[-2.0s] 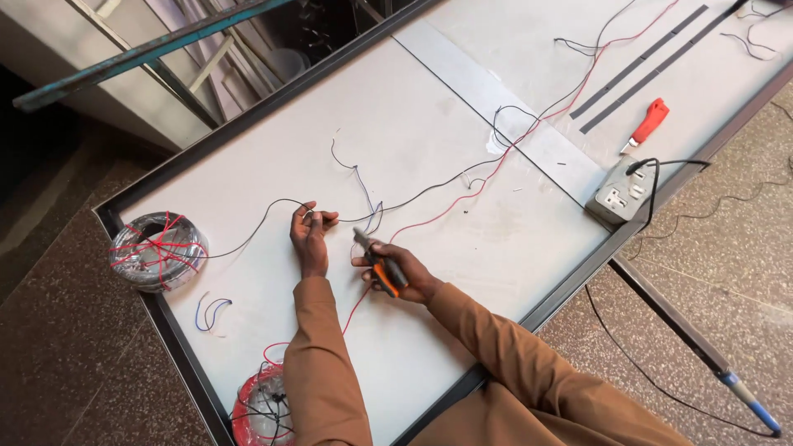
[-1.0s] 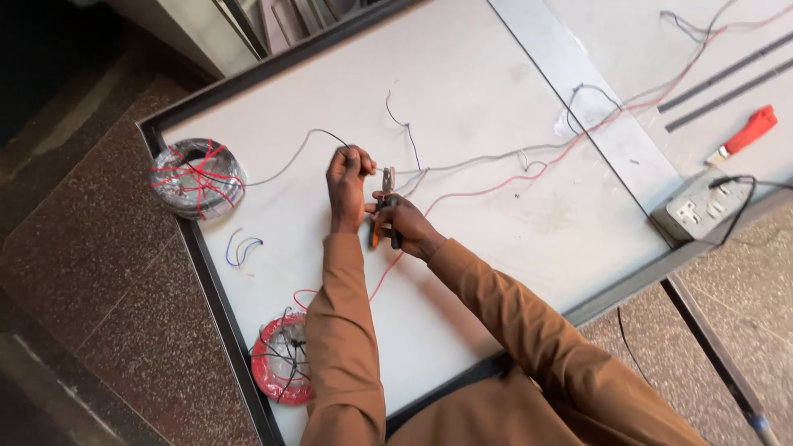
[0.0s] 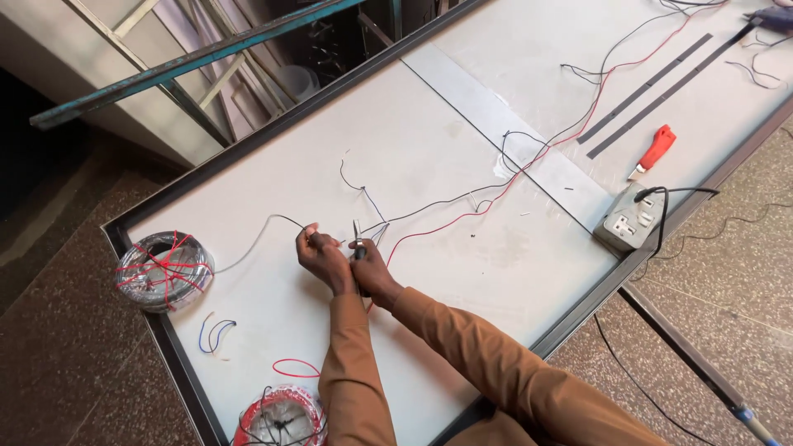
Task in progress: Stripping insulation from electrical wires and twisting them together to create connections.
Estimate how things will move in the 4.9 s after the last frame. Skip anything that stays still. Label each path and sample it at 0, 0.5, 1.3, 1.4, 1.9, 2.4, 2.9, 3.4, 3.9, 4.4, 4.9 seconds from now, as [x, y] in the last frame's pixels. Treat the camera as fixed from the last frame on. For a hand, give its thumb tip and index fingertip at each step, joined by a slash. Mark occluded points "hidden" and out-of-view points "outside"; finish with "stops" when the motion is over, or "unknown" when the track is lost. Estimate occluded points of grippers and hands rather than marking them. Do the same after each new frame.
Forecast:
pliers with black and orange handles: [359, 254] [363, 262] [389, 317] stops
long black wire: [344, 242] [351, 236] [352, 243] [351, 243] [352, 241] [354, 237] [366, 243] [354, 240] stops
left hand: [311, 231]/[319, 227] [344, 241]/[346, 242] [349, 244]/[348, 251] [347, 244]/[347, 252] [349, 241]/[349, 251] [349, 238]/[348, 246] [362, 250]/[368, 246] [359, 248]/[360, 254] [359, 252]/[363, 252] [361, 253]/[363, 252] [359, 248]/[357, 248]
right hand: [352, 262]/[348, 249] [355, 278]/[346, 257] [362, 265]/[357, 262] [360, 263]/[356, 263] [376, 255]/[369, 247] [388, 263]/[385, 262] [376, 257]/[376, 259] [370, 242]/[361, 244] [362, 247]/[367, 249] [366, 245]/[366, 247] [368, 240]/[364, 237]

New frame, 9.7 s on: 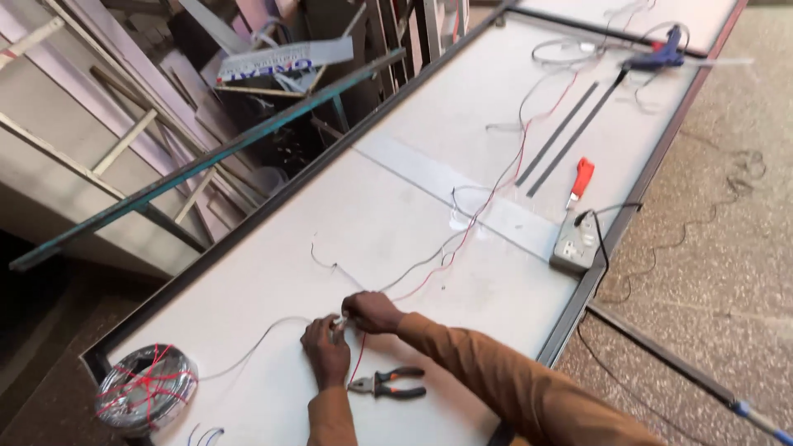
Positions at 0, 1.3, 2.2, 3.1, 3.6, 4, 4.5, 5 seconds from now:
long black wire: [342, 321] [341, 320] [340, 317] [338, 319] [341, 321] [335, 317] [336, 309] [335, 290]
left hand: [338, 323]/[338, 317] [335, 329]/[344, 317] [340, 322]/[342, 320] [332, 323]/[334, 323] [336, 324]/[340, 325] [331, 325]/[335, 323] [331, 318]/[338, 312] [331, 295]/[338, 288]
right hand: [353, 317]/[347, 316] [348, 314]/[348, 319] [348, 318]/[345, 315] [346, 314]/[342, 314] [350, 317]/[349, 318] [342, 314]/[345, 316] [346, 313]/[341, 308] [342, 285]/[334, 287]

